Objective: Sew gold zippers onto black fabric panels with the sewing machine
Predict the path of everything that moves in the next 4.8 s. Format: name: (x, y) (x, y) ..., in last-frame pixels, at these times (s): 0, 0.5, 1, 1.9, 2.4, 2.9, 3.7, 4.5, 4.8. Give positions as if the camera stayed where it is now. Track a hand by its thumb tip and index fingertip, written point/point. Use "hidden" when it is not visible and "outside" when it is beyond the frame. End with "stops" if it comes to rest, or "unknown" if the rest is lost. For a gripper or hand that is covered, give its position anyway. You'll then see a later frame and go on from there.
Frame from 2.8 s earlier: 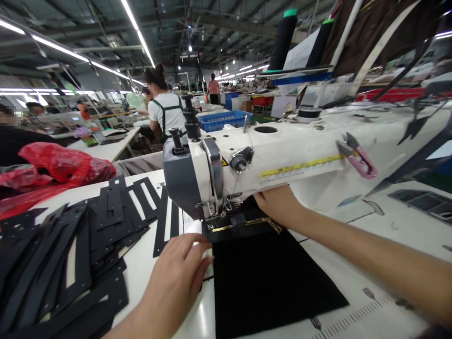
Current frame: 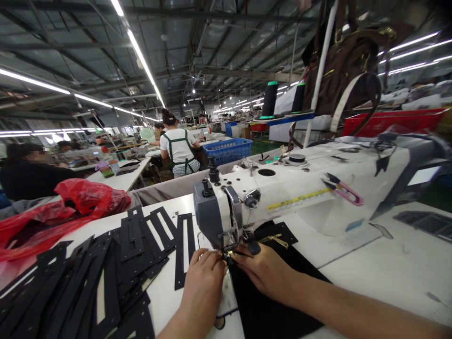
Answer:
black fabric panel with gold zipper: (270, 278) (270, 277) (256, 314) (283, 328) (296, 311) (292, 311) (293, 311) (280, 311) (281, 313)
left hand: (225, 263)/(228, 268) (224, 262)/(227, 268) (189, 275)/(202, 271) (261, 289)/(266, 291) outside (239, 303)/(247, 297) (236, 304)/(243, 291) (231, 301)/(244, 282) (230, 303)/(244, 282)
right hand: (241, 263)/(230, 264) (238, 259)/(230, 262) outside/(270, 319) (312, 298)/(291, 296) (265, 252)/(259, 242) (272, 234)/(261, 232) (265, 234)/(269, 232) (247, 277)/(238, 262) (248, 277)/(238, 262)

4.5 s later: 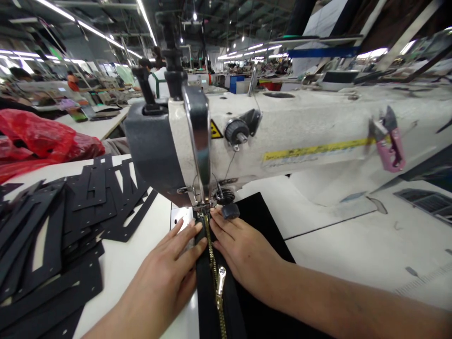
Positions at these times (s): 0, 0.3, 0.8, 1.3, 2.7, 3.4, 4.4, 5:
black fabric panel with gold zipper: (244, 273) (244, 275) (239, 258) (249, 264) (245, 258) (234, 235) (230, 224) (229, 222)
left hand: (191, 261)/(210, 243) (189, 263)/(210, 243) (186, 256)/(209, 235) (195, 285)/(215, 276) (199, 285)/(213, 271) (195, 240)/(206, 234) (190, 246)/(205, 237) (195, 245)/(210, 234)
right hand: (213, 238)/(208, 222) (215, 239)/(208, 222) (214, 228)/(199, 218) outside/(218, 328) (224, 285)/(208, 255) (217, 239)/(201, 222) (213, 220)/(208, 223) (210, 217)/(209, 219)

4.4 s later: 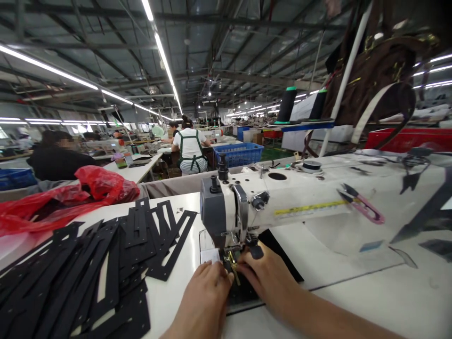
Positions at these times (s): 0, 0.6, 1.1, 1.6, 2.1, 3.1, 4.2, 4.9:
black fabric panel with gold zipper: (258, 266) (256, 265) (254, 265) (252, 262) (256, 266) (256, 259) (251, 253) (246, 252)
left hand: (225, 287)/(236, 279) (228, 287)/(240, 276) (227, 287)/(241, 276) (222, 290)/(240, 280) (227, 291)/(239, 287) (229, 281)/(237, 281) (227, 271)/(232, 271) (226, 270)/(230, 270)
right hand: (242, 262)/(238, 264) (238, 259)/(237, 261) (236, 252)/(242, 256) (240, 247)/(242, 255) (243, 301)/(231, 282) (246, 279)/(233, 273) (244, 271)/(234, 264) (240, 264)/(226, 265)

